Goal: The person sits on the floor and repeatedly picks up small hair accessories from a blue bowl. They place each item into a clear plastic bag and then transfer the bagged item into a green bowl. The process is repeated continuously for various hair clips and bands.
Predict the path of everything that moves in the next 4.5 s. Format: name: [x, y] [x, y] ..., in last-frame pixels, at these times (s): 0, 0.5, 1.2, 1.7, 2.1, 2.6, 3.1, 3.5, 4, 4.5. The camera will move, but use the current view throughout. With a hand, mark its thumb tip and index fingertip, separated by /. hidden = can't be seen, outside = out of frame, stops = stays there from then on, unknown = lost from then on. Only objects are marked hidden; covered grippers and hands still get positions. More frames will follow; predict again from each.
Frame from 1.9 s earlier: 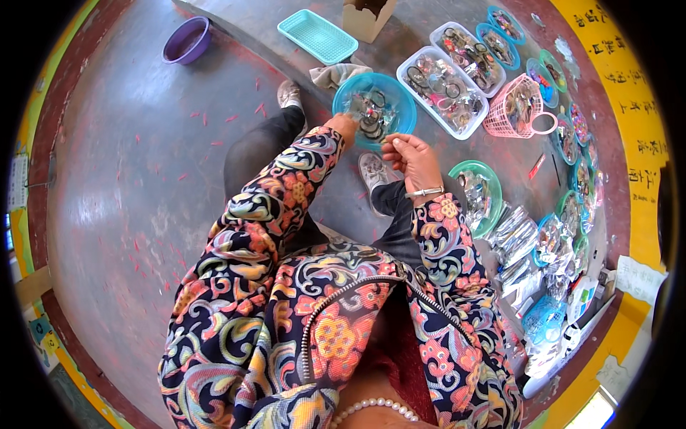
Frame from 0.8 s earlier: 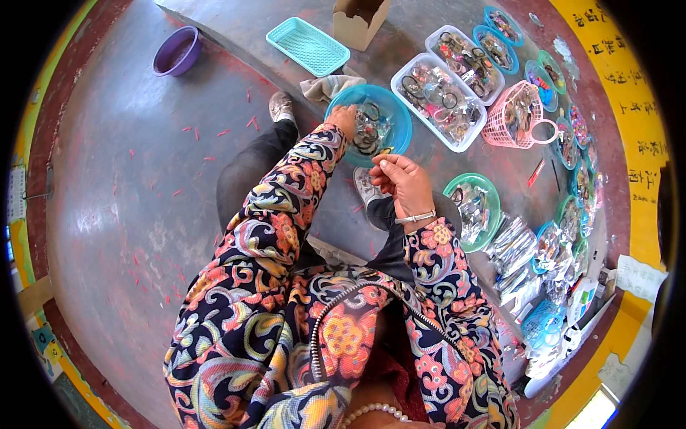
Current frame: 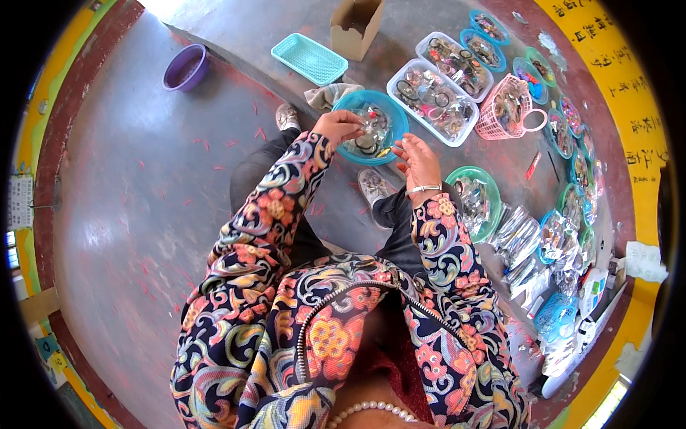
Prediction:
clear bag with dark hair tie: [368, 127] [367, 160] [363, 165] [370, 180] [368, 186] [374, 186] [372, 183] [366, 168] stops
left hand: [357, 126]/[359, 122] [345, 163]/[349, 158] [353, 166]/[354, 164] [361, 173]/[362, 171] [360, 181]/[360, 184] [365, 180]/[362, 188] [365, 180]/[363, 185] [357, 167]/[357, 167] [364, 173]/[361, 174] [363, 172]/[362, 170]
right hand: [408, 137]/[404, 137] [386, 141]/[376, 143] [375, 153]/[368, 154] [366, 163]/[364, 163] [363, 170]/[361, 170] [368, 167]/[367, 168] [369, 159]/[366, 162] [374, 157]/[373, 165] stops

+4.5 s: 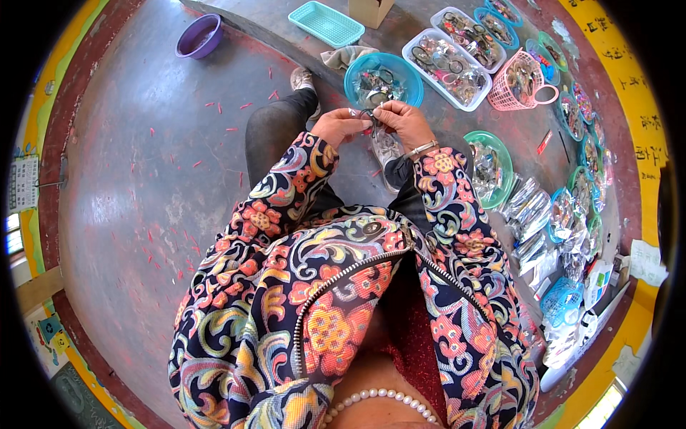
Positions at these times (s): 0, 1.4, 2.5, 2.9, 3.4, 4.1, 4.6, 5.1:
clear bag with dark hair tie: [369, 118] [371, 113] [378, 118] [379, 115] [356, 108] [372, 120] [393, 111] [491, 170]
left hand: [367, 122]/[366, 121] [364, 116]/[365, 120] [370, 125]/[372, 125] [367, 121]/[366, 118] [345, 99]/[346, 94] [364, 112]/[365, 109] [351, 107]/[355, 105] [341, 127]/[345, 128]
right hand: [377, 111]/[375, 113] [382, 105]/[379, 112] [390, 99]/[386, 101] [399, 97]/[396, 100] [381, 116]/[378, 114] [375, 118]/[371, 118] [403, 114]/[399, 116] [502, 171]/[499, 170]

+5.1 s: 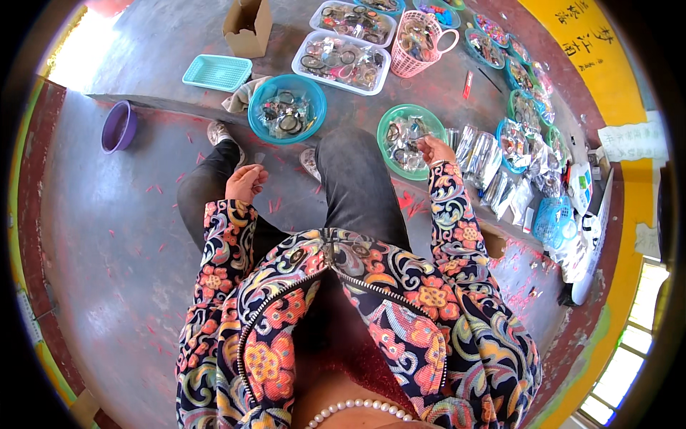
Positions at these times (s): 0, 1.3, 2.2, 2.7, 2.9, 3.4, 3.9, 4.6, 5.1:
clear bag with dark bow hair accessory: hidden hidden [271, 113] [273, 124] [271, 124] [269, 146] [278, 144] [278, 172] [271, 175]
left hand: [255, 168]/[260, 167] [264, 135]/[261, 134] [262, 114]/[267, 111] [252, 132]/[259, 120] [244, 137]/[252, 131] [254, 156]/[257, 157] [262, 161]/[262, 156] [278, 176]/[278, 174] [269, 164]/[273, 164]
right hand: [427, 136]/[424, 136] [316, 98]/[307, 100] [309, 97]/[300, 100] [285, 105]/[281, 108] [291, 114]/[287, 117] [293, 130]/[287, 133] [298, 128]/[298, 131] [278, 160]/[279, 159] [279, 152]/[282, 153]

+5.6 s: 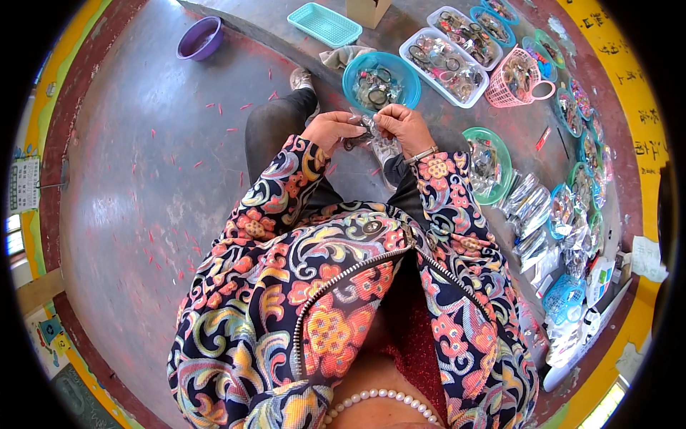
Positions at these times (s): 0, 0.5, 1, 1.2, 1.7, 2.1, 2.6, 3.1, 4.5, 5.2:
clear bag with dark bow hair accessory: [361, 133] [364, 125] [364, 126] [368, 121] [366, 127] [365, 123] [361, 119] [372, 109] [360, 111] [357, 113]
left hand: [362, 128]/[364, 124] [363, 127]/[367, 124] [363, 131]/[367, 126] [364, 126]/[367, 124] [362, 134]/[364, 127] [365, 131]/[365, 124] [357, 125]/[357, 120] [356, 112]/[354, 105] [354, 112]/[355, 114] [351, 108]/[353, 112]
right hand: [377, 117]/[378, 120] [382, 109]/[382, 113] [372, 119]/[371, 120] [377, 116]/[377, 116] [372, 118]/[373, 118] [371, 118]/[373, 118] [376, 112]/[373, 113] [377, 116]/[378, 106] [371, 121]/[372, 119] [368, 120]/[368, 118]

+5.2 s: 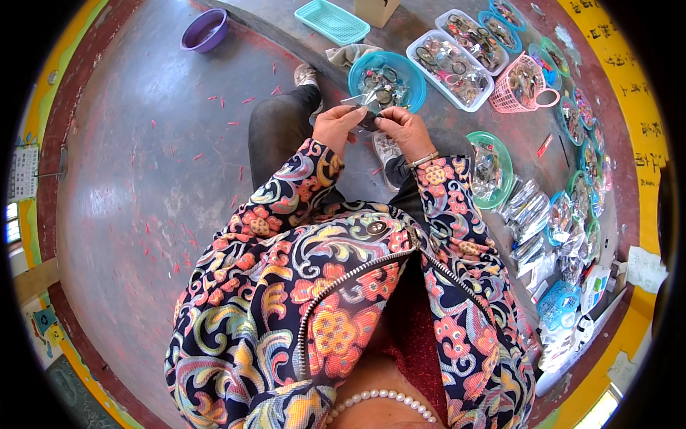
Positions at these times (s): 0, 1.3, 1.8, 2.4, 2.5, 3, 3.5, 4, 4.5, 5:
clear bag with dark bow hair accessory: [367, 114] [377, 119] [376, 123] [376, 132] [375, 133] [376, 128] [375, 126] [376, 122] stops
left hand: [361, 109]/[363, 113] [369, 119]/[370, 114] [367, 117]/[368, 112] [372, 127]/[371, 123] [373, 129]/[370, 124] [376, 135]/[377, 132] [375, 137]/[373, 131] [370, 122]/[374, 122] [365, 119]/[367, 116] [364, 120]/[368, 117]
right hand: [378, 121]/[378, 119] [383, 118]/[383, 115] [382, 118]/[381, 115] [379, 122]/[378, 119] [379, 122]/[379, 118] [382, 118]/[382, 117] [384, 116]/[387, 118] [390, 109]/[390, 110] [389, 108]/[390, 112] [386, 113]/[384, 114]

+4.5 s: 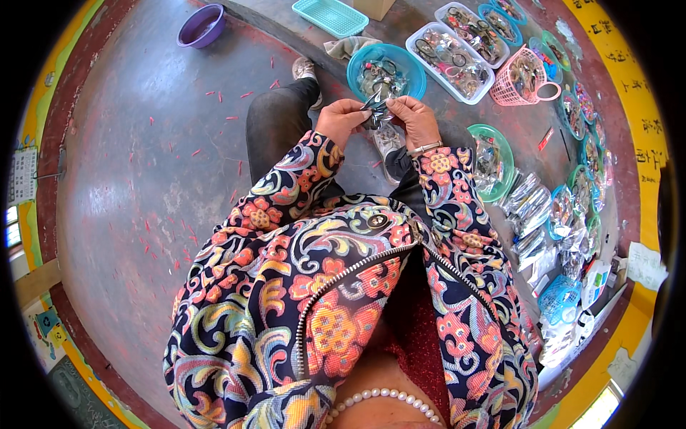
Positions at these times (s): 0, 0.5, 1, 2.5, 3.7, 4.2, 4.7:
right hand: [390, 100]/[391, 105] [386, 106]/[385, 107] [386, 106]/[384, 109] [382, 114]/[382, 107] [386, 108]/[384, 110] [381, 117]/[377, 111] [380, 117]/[378, 116]

